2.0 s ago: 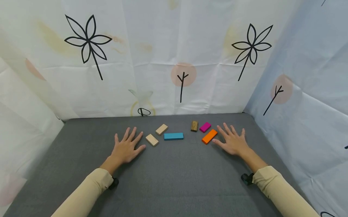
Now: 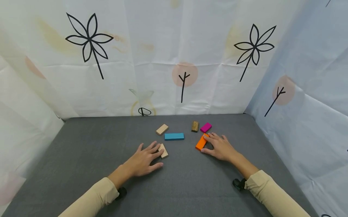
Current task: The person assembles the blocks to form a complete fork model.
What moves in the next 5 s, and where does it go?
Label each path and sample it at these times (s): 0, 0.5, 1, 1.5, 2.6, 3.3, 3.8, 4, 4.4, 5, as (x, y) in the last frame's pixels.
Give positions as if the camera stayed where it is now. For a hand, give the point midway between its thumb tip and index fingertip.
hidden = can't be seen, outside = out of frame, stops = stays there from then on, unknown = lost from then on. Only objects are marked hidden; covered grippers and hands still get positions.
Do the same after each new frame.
light wooden block: (163, 150) (170, 157) (176, 161) hidden (186, 169) (187, 170) (187, 170) (187, 170) hidden hidden
long orange block: (202, 142) (197, 145) (193, 147) (190, 149) (187, 150) (186, 151) stops
right hand: (202, 144) (197, 147) (192, 149) (190, 152) (188, 154) (186, 158) stops

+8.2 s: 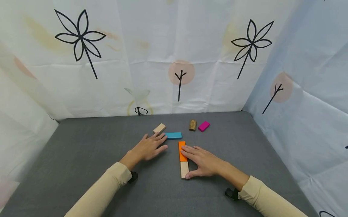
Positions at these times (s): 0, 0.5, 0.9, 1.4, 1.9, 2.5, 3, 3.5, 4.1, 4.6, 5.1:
long blue block: (172, 136) (175, 136) (180, 138) (182, 138) (182, 138) (182, 139) (182, 139) hidden hidden hidden (181, 139)
left hand: (166, 142) (170, 142) (175, 145) stops

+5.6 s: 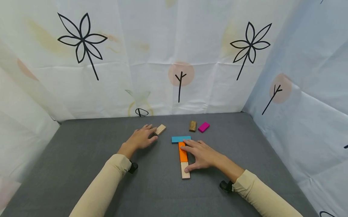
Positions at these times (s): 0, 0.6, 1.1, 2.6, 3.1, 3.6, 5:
light wooden block: (160, 130) (161, 130) (163, 130) (170, 130) stops
left hand: (156, 133) (156, 136) (161, 138) (170, 137) stops

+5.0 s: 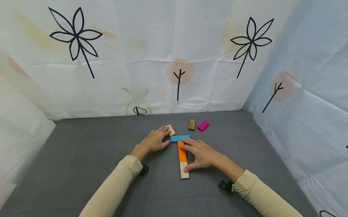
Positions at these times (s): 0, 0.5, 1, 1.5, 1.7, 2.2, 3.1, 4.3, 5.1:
brown wood-grain block: (192, 125) (192, 125) (192, 125) (192, 125) (192, 125) (190, 125) (185, 126) (181, 129) (180, 130)
left hand: (170, 137) (170, 144) (175, 151) (184, 160) stops

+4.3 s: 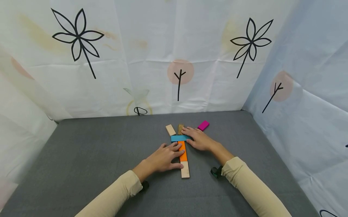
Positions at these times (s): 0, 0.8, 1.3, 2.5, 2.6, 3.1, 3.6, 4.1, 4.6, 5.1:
magenta block: (203, 125) (203, 125) (203, 125) (203, 126) (203, 126) (198, 126) (193, 129) (190, 130) stops
right hand: (183, 137) (183, 136) (183, 136) (204, 129) (204, 129) (200, 130) (195, 132) stops

